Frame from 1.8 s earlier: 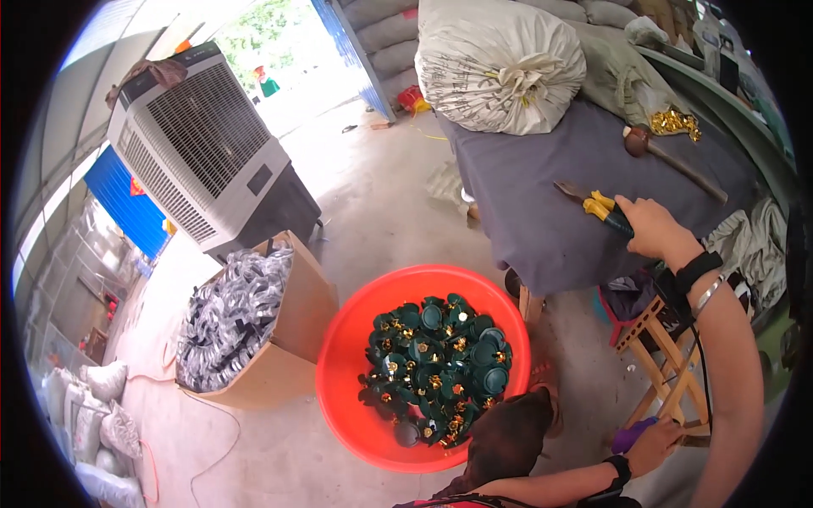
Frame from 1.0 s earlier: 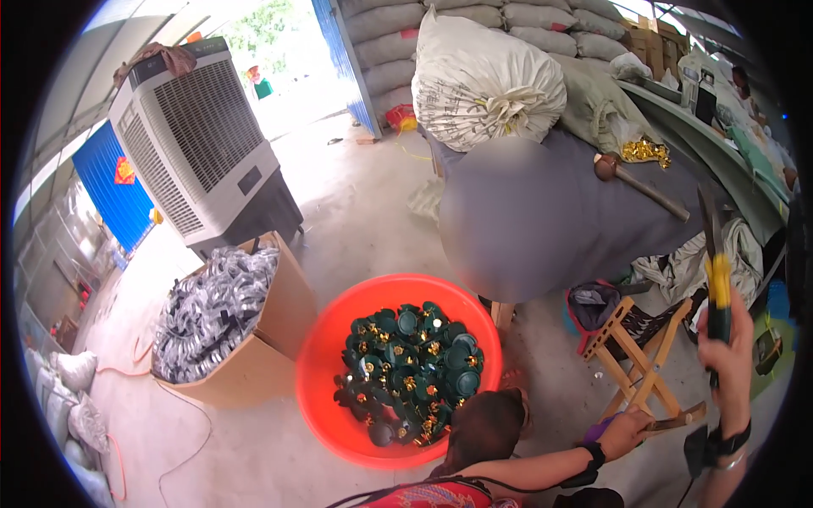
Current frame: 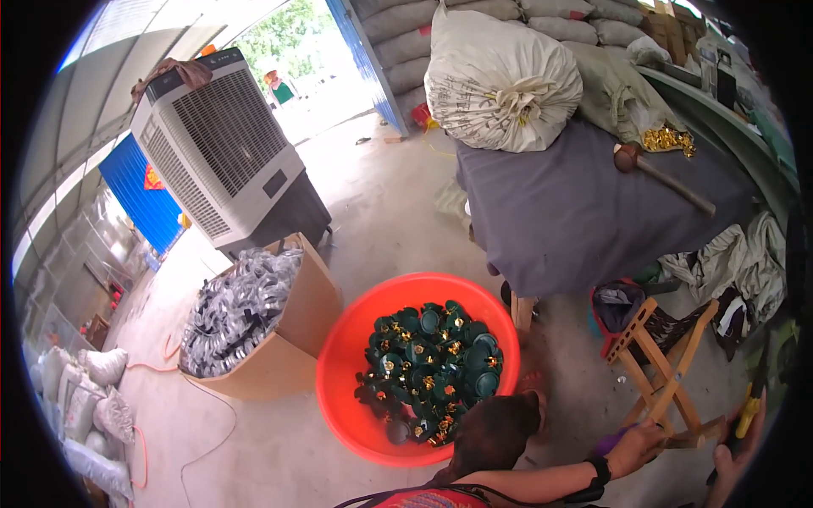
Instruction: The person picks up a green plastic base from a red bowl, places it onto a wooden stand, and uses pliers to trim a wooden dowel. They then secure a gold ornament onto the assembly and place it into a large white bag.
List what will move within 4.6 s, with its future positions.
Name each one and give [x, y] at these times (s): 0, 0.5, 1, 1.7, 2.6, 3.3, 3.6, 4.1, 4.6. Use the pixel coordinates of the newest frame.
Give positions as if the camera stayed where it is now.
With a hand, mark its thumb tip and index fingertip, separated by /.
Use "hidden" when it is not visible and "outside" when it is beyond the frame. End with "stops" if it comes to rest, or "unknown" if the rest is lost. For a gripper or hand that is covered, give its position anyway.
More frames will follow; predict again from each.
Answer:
yellow-handled pliers: [751, 406] [734, 432] [693, 467] [715, 408] [721, 445] [723, 407] [737, 443] hidden [686, 420]
wooden dowel: [683, 441] [676, 425] [672, 430] hidden [677, 451] [677, 422] [688, 453] [731, 436] [689, 424]
green base with gold ornament: hidden [654, 440] [654, 446] [642, 419] hidden hidden hidden hidden hidden
green base with gold ornament: hidden hidden hidden hidden hidden hidden [474, 340] [657, 426] [649, 435]
left hand: [655, 452]/[665, 437] [656, 436]/[663, 425] [658, 440]/[662, 431] [643, 414]/[649, 407] [483, 314]/[479, 310] [448, 383]/[450, 378] [478, 349]/[470, 340] [654, 434]/[659, 417] [645, 438]/[652, 420]
right hand: [723, 445]/[760, 388] [712, 477]/[756, 412] outside/[712, 461] [687, 436]/[716, 411] [691, 466]/[712, 437] [694, 435]/[710, 405] [710, 461]/[735, 429] unknown

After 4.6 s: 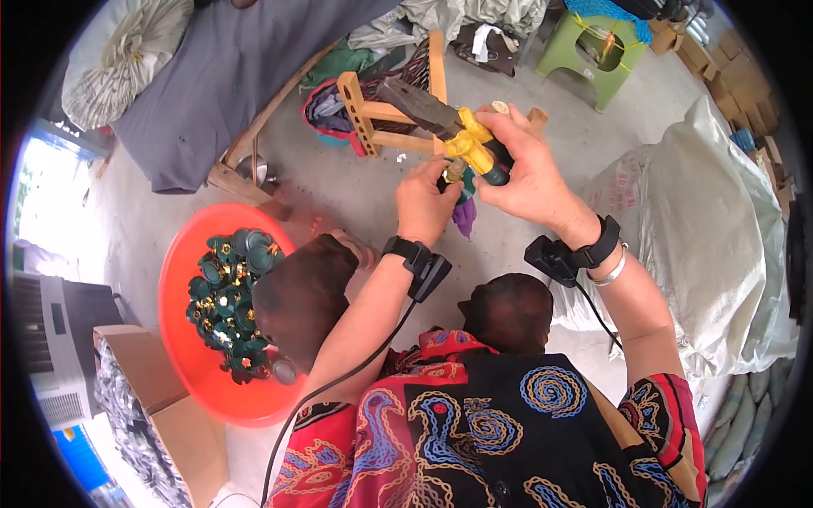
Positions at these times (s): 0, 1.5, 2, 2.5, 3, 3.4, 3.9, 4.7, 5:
yellow-handled pliers: [467, 136] [593, 102] [606, 129] [518, 101] [510, 115] [534, 111] [569, 121] [467, 156] [447, 180]
wooden dowel: [478, 137] [572, 127] [553, 149] [478, 142] [477, 149] [497, 144] [521, 141] [489, 130] [473, 144]
green base with gold ornament: [457, 182] [662, 59] hidden hidden hidden hidden hidden hidden hidden
green base with gold ornament: hidden hidden hidden hidden hidden hidden [288, 160] [452, 189] [455, 189]
left hand: [457, 187]/[447, 167] [671, 31]/[654, 33] [260, 43]/[258, 34] [303, 302]/[292, 297] [318, 290]/[317, 287] [307, 288]/[306, 287] [286, 169]/[277, 144] [451, 190]/[447, 162] [463, 182]/[458, 173]
right hand: [481, 173]/[474, 116] [570, 132]/[589, 112] [579, 171]/[585, 130] [506, 148]/[502, 109] [501, 155]/[502, 110] [521, 152]/[520, 113] [544, 166]/[549, 119] [478, 189]/[477, 134] [467, 204]/[457, 150]

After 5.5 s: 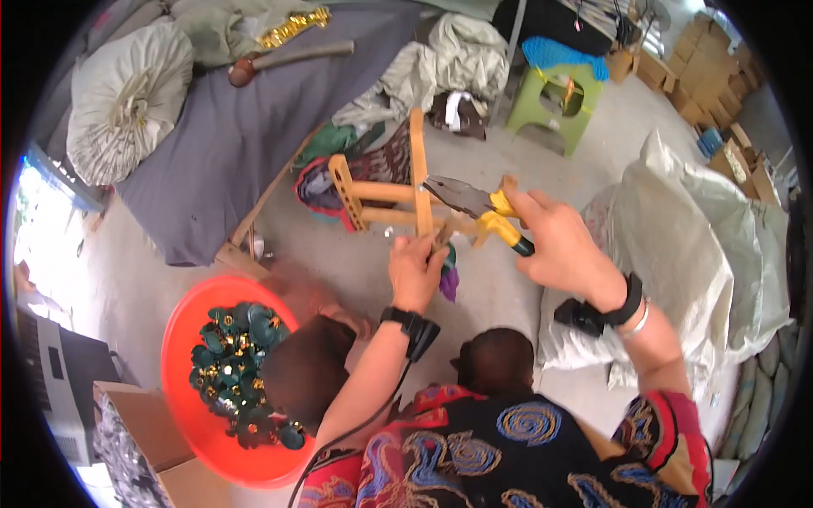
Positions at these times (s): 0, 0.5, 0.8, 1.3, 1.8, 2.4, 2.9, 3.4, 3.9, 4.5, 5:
yellow-handled pliers: [493, 213] [541, 171] [547, 177] [557, 186] [487, 173] [531, 188] [584, 182] [450, 222] [503, 176] [508, 195] [472, 173]
wooden dowel: [445, 234] [516, 188] [511, 198] [502, 213] [448, 210] [480, 215] [529, 193] [447, 245] [446, 219] [456, 209] [466, 225]
green base with gold ornament: [447, 255] [426, 236] [712, 129] hidden hidden hidden hidden hidden hidden hidden hidden
green base with gold ornament: hidden hidden hidden hidden hidden hidden [441, 229] [435, 249] [449, 251] [443, 255] [435, 251]
left hand: [447, 252]/[441, 238] [419, 223]/[411, 219] [722, 97]/[709, 96] [214, 270]/[212, 267] [305, 362]/[296, 366] [262, 362]/[258, 347] [425, 253]/[443, 234] [429, 279]/[440, 255] [450, 247]/[438, 248] [444, 248]/[435, 241] [438, 258]/[416, 223]
right hand: [528, 251]/[508, 201] [525, 215]/[533, 171] [509, 220]/[522, 191] [535, 230]/[532, 191] [483, 216]/[475, 178] [521, 234]/[515, 188] [560, 228]/[571, 170] [468, 256]/[459, 207] [519, 224]/[508, 140] [510, 231]/[513, 181] [477, 222]/[475, 167]

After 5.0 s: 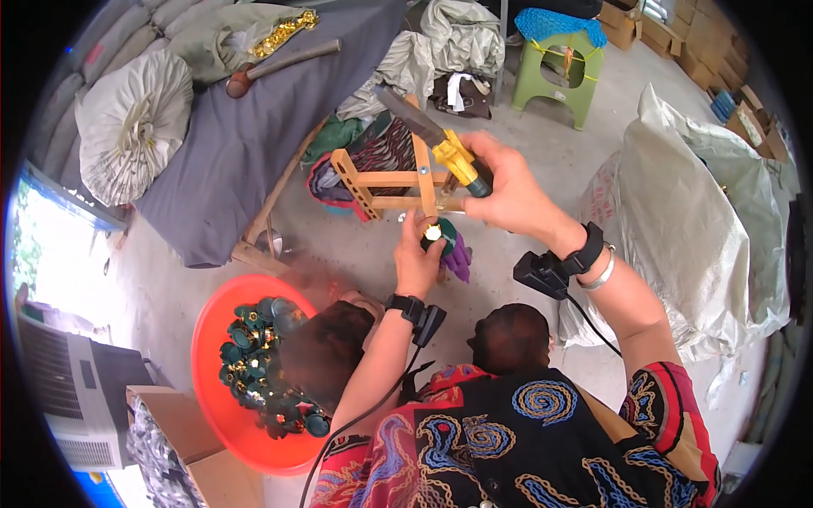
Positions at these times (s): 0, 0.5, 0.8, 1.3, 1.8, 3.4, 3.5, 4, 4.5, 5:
yellow-handled pliers: [451, 152] [434, 211] [518, 117] [431, 229] [534, 172] [492, 161] [495, 163] [523, 136] [449, 199] [429, 229]
wooden dowel: [451, 203] [443, 202] [440, 202] [439, 198] hidden [466, 206] [469, 208] [479, 182] [454, 180] [442, 187]
green base with gold ornament: [438, 235] [446, 250] [450, 235] [507, 180] [602, 85] hidden hidden hidden hidden hidden
green base with gold ornament: hidden hidden hidden hidden hidden hidden hidden [360, 213] [439, 235] [444, 237]
left hand: [442, 241]/[416, 209] [446, 240]/[436, 224] [447, 232]/[438, 220] [445, 244]/[441, 232] [609, 82]/[604, 73] [324, 344]/[319, 345] [319, 345]/[313, 345] [348, 223]/[357, 210] [428, 237]/[432, 234] [443, 230]/[441, 220]
right hand: [461, 199]/[454, 147] [458, 241]/[438, 193] [519, 162]/[516, 86] [451, 254]/[436, 214] [522, 199]/[531, 166] [488, 200]/[482, 157] [489, 200]/[482, 157] [496, 181]/[512, 125] [464, 219]/[457, 174] [449, 236]/[429, 203]

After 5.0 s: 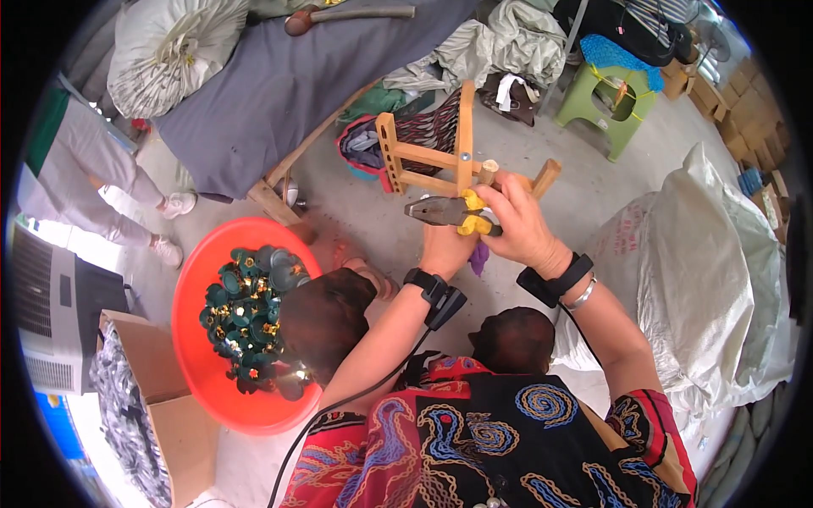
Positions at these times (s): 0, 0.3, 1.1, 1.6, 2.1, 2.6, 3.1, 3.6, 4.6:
yellow-handled pliers: [467, 213] [588, 130] [563, 156] [554, 166] [546, 177] [525, 167] [514, 166] [504, 163] [546, 186]
wooden dowel: [485, 177] [475, 190] [535, 171] [519, 186] [504, 200] [491, 194] [486, 193] [476, 188] [523, 189]
green base with gold ornament: [471, 226] [475, 228] [468, 209] hidden hidden hidden hidden hidden hidden
left hand: [472, 219]/[473, 209] [476, 217]/[471, 209] [464, 188]/[457, 172] [724, 135]/[708, 117] [266, 307]/[267, 306] [337, 324]/[325, 320] [318, 292]/[314, 309] [335, 308]/[333, 314] [469, 227]/[466, 192]
right hand: [483, 226]/[476, 188] [564, 184]/[575, 117] [540, 191]/[552, 154] [547, 217]/[565, 186] [532, 214]/[532, 173] [519, 207]/[516, 167] [507, 210]/[509, 169] [496, 204]/[500, 165] [534, 221]/[542, 174]

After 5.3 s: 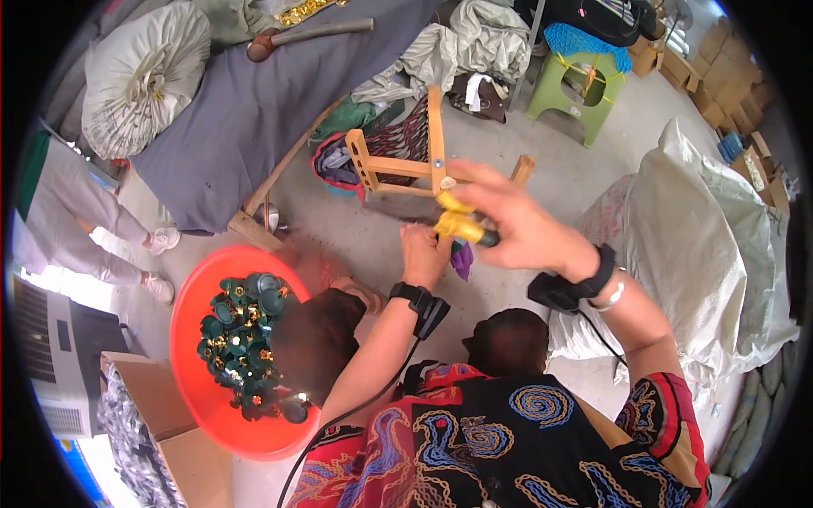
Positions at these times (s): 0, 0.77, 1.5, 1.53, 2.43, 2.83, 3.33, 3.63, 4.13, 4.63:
yellow-handled pliers: [451, 221] [441, 227] [550, 215] [543, 220] [461, 188] [459, 189] [492, 189] [507, 188] [536, 184] [510, 206]
wooden dowel: [447, 190] [453, 195] hidden hidden [449, 211] [449, 209] [478, 209] [487, 213] [505, 203] [490, 210]
green base with gold ornament: hidden hidden hidden hidden hidden hidden hidden hidden [211, 262] [444, 228]
left hand: [456, 227]/[448, 219] [449, 232]/[444, 226] [719, 131]/[698, 88] [693, 115]/[673, 79] [316, 346]/[316, 354] [322, 347]/[317, 342] [311, 355]/[307, 347] [301, 368]/[298, 360] [221, 263]/[217, 256] [446, 236]/[437, 220]
right hand: [480, 231]/[455, 185] [459, 249]/[447, 206] [527, 236]/[534, 210] [527, 237]/[533, 211] [456, 228]/[458, 189] [458, 226]/[457, 183] [486, 230]/[489, 183] [497, 228]/[501, 186] [519, 222]/[525, 183] [509, 238]/[516, 183]

